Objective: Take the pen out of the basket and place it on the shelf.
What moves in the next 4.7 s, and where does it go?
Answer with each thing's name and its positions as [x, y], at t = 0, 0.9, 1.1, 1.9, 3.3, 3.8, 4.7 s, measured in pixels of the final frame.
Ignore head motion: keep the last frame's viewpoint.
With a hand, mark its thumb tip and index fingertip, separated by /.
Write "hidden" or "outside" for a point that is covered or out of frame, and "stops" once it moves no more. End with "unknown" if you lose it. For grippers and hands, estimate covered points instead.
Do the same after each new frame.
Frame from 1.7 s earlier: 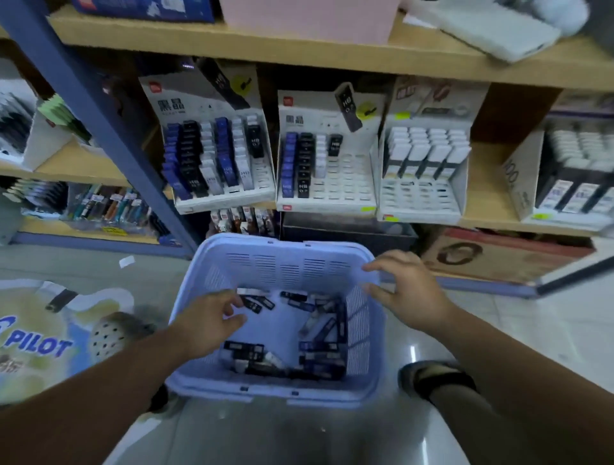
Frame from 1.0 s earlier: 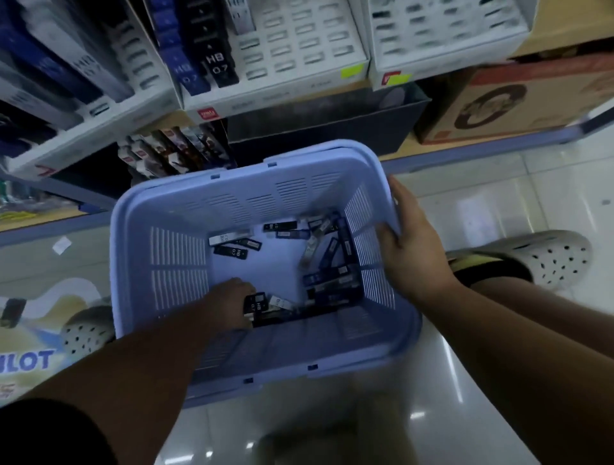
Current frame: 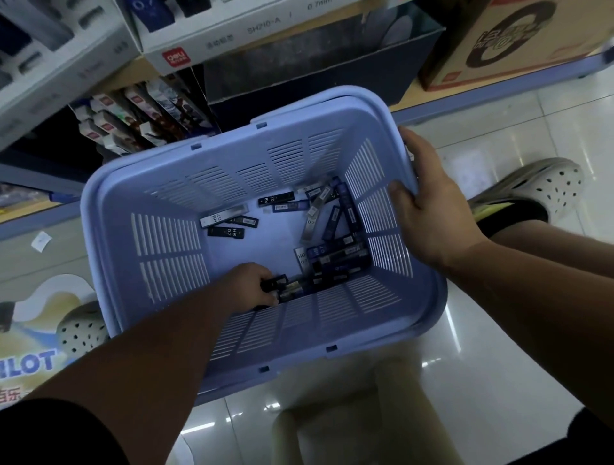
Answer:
bunch of pencil lead cases: [276, 286] [293, 289] [295, 285] [332, 239] [338, 259] [340, 262] [326, 259]
left hand: [276, 303]/[273, 287] [294, 304]/[287, 291] [290, 305]/[282, 295] [343, 263]/[330, 250] [344, 279]/[333, 265] [341, 290]/[332, 272] [328, 293]/[316, 274]

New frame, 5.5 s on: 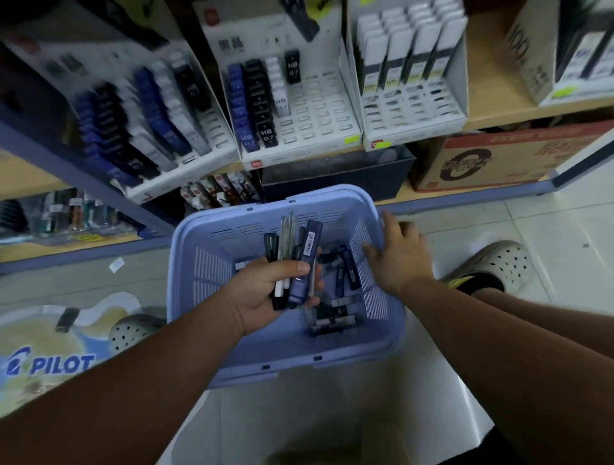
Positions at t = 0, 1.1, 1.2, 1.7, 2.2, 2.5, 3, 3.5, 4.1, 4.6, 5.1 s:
bunch of pencil lead cases: [291, 266] [158, 191] [143, 177] [59, 157] [37, 189] [55, 188] [60, 193] [52, 192] [102, 158] [201, 132] [210, 128]
blue lead case: [307, 257] [210, 178] [196, 159] [185, 106] [175, 101] [165, 114] [162, 134] [161, 138] hidden hidden hidden
blue lead case: hidden [187, 212] [171, 198] [103, 169] [70, 201] [88, 200] [95, 202] [89, 202] [133, 169] [244, 132] [264, 128]
translucent white HB lead case: hidden [177, 152] [160, 138] [76, 121] [54, 157] [71, 155] [77, 158] [70, 158] [116, 123] [215, 87] [234, 100]
left hand: [313, 273]/[321, 268] [184, 183]/[210, 174] [167, 171]/[191, 162] [83, 133]/[95, 140] [54, 174]/[91, 171] [77, 175]/[106, 175] [85, 178]/[108, 177] [78, 177]/[108, 177] [126, 140]/[145, 142] [230, 105]/[234, 120] [238, 113]/[244, 119]
right hand: [368, 241]/[383, 210] [178, 140]/[203, 170] [158, 120]/[179, 154] [187, 93]/[168, 103] [188, 89]/[175, 73] [175, 97]/[160, 83] [171, 120]/[153, 111] [169, 127]/[149, 118] [164, 101]/[154, 98] [237, 145]/[233, 100] [267, 141]/[248, 110]

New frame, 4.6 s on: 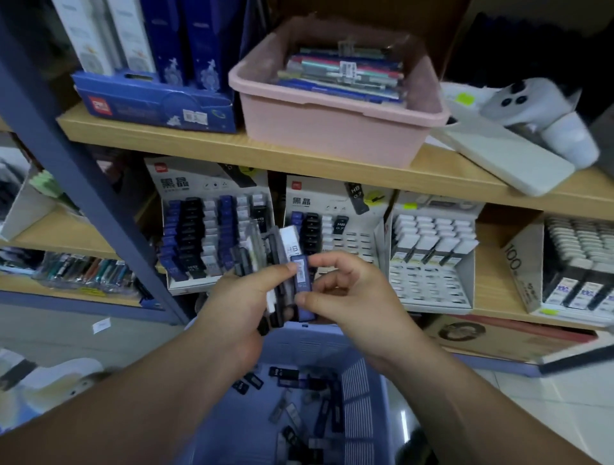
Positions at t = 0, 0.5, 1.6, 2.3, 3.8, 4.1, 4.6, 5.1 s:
bunch of pencil lead cases: [268, 275] [275, 272] [250, 270] [256, 270] [271, 267] [267, 282] [164, 293] [159, 290]
blue lead case: [302, 288] [319, 289] [348, 288] [356, 264] hidden hidden [348, 230] [348, 230]
translucent white HB lead case: [291, 246] [300, 257] [270, 267] [286, 268] [298, 268] [303, 284] [259, 208] [252, 223]
left hand: [299, 266]/[294, 269] [302, 270]/[301, 269] [271, 266]/[260, 268] [285, 268]/[278, 269] [298, 271]/[286, 266] [298, 290]/[288, 284] [193, 294]/[207, 296] [188, 291]/[205, 293]
right hand: [295, 298]/[303, 264] [319, 300]/[310, 270] [352, 289]/[354, 293] [375, 261]/[357, 256] [322, 217]/[321, 226] [306, 256]/[308, 249] [272, 197]/[269, 194] [259, 218]/[250, 211]

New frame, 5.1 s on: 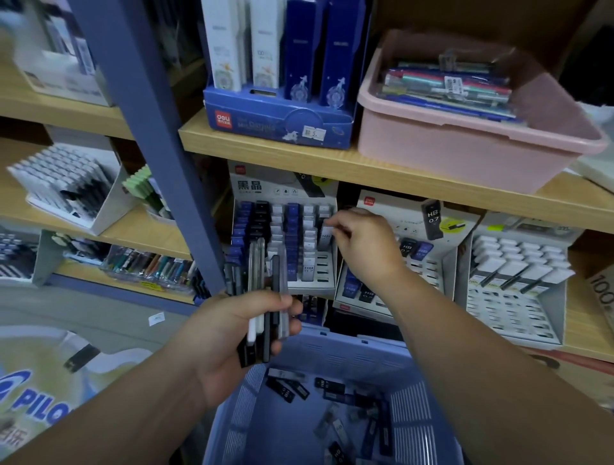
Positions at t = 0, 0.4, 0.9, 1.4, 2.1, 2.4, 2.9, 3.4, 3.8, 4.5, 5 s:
bunch of pencil lead cases: [261, 301] [275, 296] [324, 310] [320, 297] [256, 296] [252, 296] [260, 299] [261, 298] [313, 291] [378, 299] [357, 297]
translucent white HB lead case: [283, 290] [298, 281] [356, 294] [365, 270] [338, 228] [342, 235] [326, 241] [325, 242] [329, 242] [338, 243] [338, 243]
black HB lead case: hidden hidden hidden hidden [272, 287] [271, 281] [280, 283] [280, 281] [335, 275] [428, 267] [443, 244]
left hand: [292, 306]/[300, 308] [309, 297]/[316, 298] [362, 311]/[349, 299] [366, 290]/[337, 283] [278, 287]/[289, 289] [274, 286]/[285, 289] [284, 289]/[292, 291] [283, 289]/[291, 291] [338, 284]/[340, 282] [407, 289]/[411, 290] [382, 276]/[384, 273]
right hand: [333, 230]/[325, 223] [324, 212]/[321, 225] [367, 269]/[361, 267] [366, 266]/[365, 275] [360, 213]/[349, 209] [354, 222]/[350, 213] [332, 232]/[324, 224] [335, 238]/[325, 232] [355, 225]/[346, 245] [437, 251]/[429, 243] [466, 243]/[454, 230]

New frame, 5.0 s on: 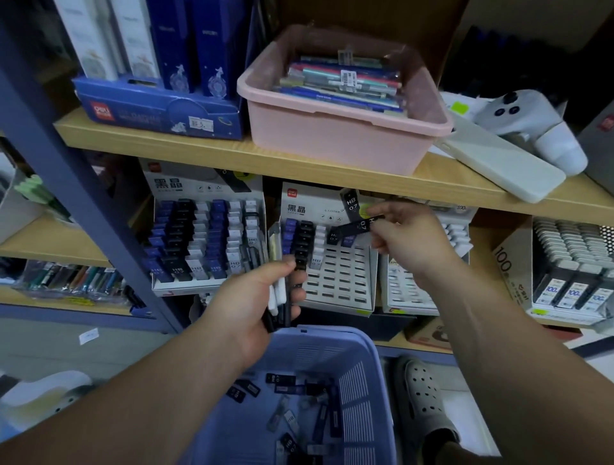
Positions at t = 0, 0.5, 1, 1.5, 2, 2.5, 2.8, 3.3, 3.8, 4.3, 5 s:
bunch of pencil lead cases: [273, 286] [253, 287] [258, 284] [258, 278] [249, 257] [268, 268] [256, 283] [256, 285] [284, 288] [311, 296] [339, 309]
black HB lead case: [355, 228] [342, 236] [335, 238] [333, 238] [333, 239] [334, 240] [334, 241] hidden hidden hidden hidden
black HB lead case: hidden [268, 301] [272, 298] [276, 290] [278, 268] [314, 271] [358, 240] [336, 244] stops
white-capped clear lead case: hidden hidden hidden hidden hidden hidden hidden [268, 282] [298, 282] [355, 313] [432, 263]
white-capped clear lead case: hidden hidden hidden hidden hidden hidden hidden [256, 289] [281, 286] [317, 292] [344, 303]
left hand: [296, 263]/[301, 260] [277, 268]/[287, 266] [281, 269]/[291, 264] [282, 267]/[297, 258] [269, 245]/[285, 240] [293, 257]/[305, 253] [282, 275]/[286, 270] [280, 273]/[283, 275] [300, 280]/[308, 280] [347, 299]/[339, 287] [356, 292]/[369, 296]
right hand: [378, 226]/[367, 214] [352, 231]/[347, 222] [345, 232]/[341, 224] [340, 236]/[335, 226] [287, 264]/[292, 261] [302, 274]/[297, 244] [372, 230]/[362, 217] [345, 240]/[342, 231] [331, 221]/[328, 219] [378, 339]/[362, 299] [437, 253]/[448, 241]

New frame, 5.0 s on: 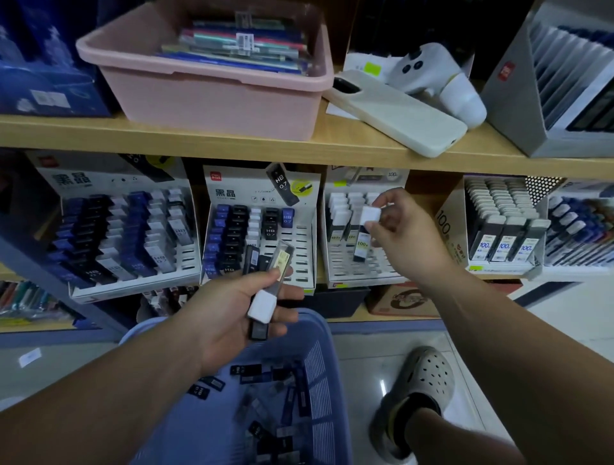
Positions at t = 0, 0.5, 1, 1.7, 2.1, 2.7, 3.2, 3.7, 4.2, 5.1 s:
bunch of pencil lead cases: [266, 290] [258, 288] [258, 283] [235, 274] [245, 277] [253, 284] [252, 281] [256, 270] [285, 287] [262, 277]
white-capped clear lead case: [365, 233] [342, 226] [338, 233] [338, 233] [338, 232] [338, 232] [338, 232] [338, 232] hidden hidden
white-capped clear lead case: [271, 284] [262, 281] [264, 274] [284, 266] [295, 297] [357, 229] [357, 232] [357, 233] hidden hidden
dark gray HB lead case: [250, 263] [243, 260] [239, 255] [224, 252] [237, 251] [243, 253] [241, 250] [238, 251] [277, 269] [268, 245]
left hand: [281, 271]/[297, 273] [274, 268]/[286, 272] [273, 268]/[283, 269] [271, 263]/[271, 256] [275, 257]/[274, 263] [263, 256]/[279, 257] [261, 263]/[272, 265] [260, 261]/[266, 263] [286, 283]/[297, 286] [257, 278]/[270, 262]
right hand: [368, 221]/[374, 208] [353, 220]/[354, 209] [350, 227]/[345, 218] [311, 270]/[312, 257] [290, 296]/[273, 252] [368, 219]/[364, 211] [371, 224]/[365, 215] [366, 224]/[358, 214] [283, 235]/[281, 234] [288, 253]/[294, 240]

